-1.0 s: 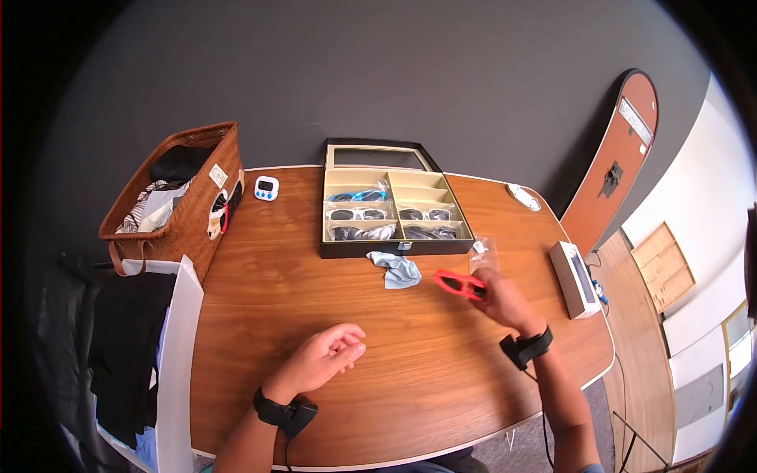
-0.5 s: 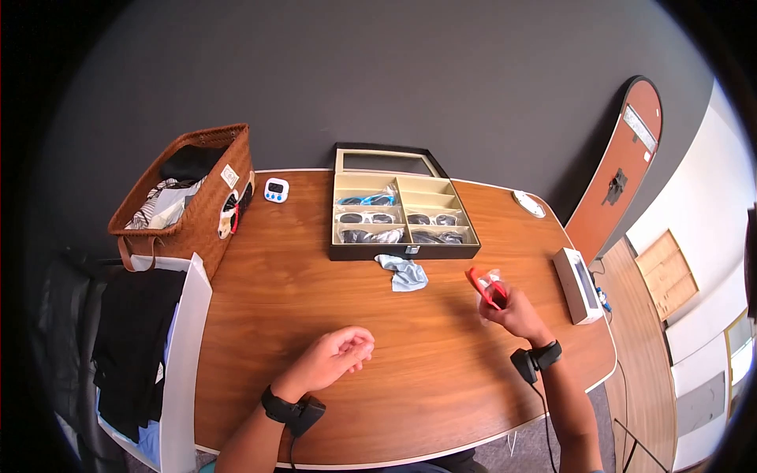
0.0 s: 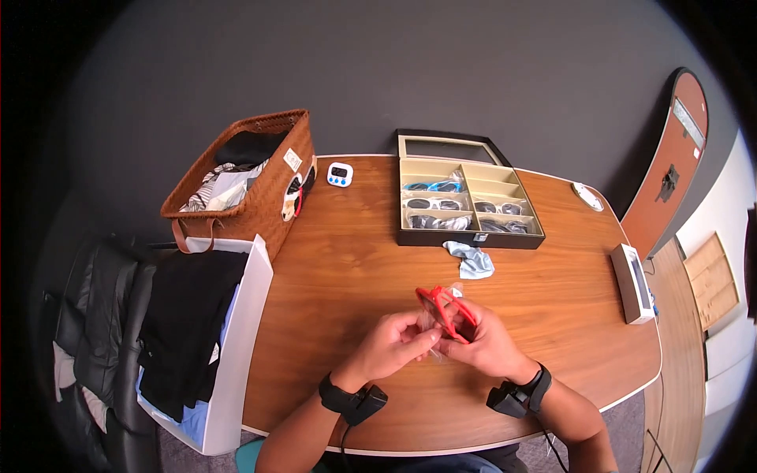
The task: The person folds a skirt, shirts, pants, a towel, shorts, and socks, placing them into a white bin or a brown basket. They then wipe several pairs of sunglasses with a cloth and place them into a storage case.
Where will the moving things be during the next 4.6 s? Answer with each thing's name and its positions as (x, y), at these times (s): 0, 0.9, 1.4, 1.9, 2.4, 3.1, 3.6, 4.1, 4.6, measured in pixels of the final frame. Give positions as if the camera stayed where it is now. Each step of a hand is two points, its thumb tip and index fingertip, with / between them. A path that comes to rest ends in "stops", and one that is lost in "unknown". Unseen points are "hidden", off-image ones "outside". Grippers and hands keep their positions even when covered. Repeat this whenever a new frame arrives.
red sunglasses: (447, 313) (463, 331) (454, 332) (442, 325) (426, 316) (424, 321) (492, 167) (477, 186) hidden
clear plastic sleeve: (438, 319) (431, 292) (415, 281) (428, 298) (424, 300) (431, 322) (490, 166) (477, 184) hidden
left hand: (436, 333)/(437, 338) (428, 324)/(428, 325) (422, 321)/(420, 322) (436, 334)/(432, 335) (414, 310)/(413, 319) (463, 374)/(460, 371) (456, 355)/(453, 356) stops
right hand: (437, 344)/(439, 329) (464, 358)/(475, 337) (475, 356)/(482, 327) (454, 345)/(463, 316) (450, 342)/(451, 298) (443, 331)/(427, 320) (507, 170)/(506, 162) (484, 185)/(483, 177) (481, 185)/(482, 176)

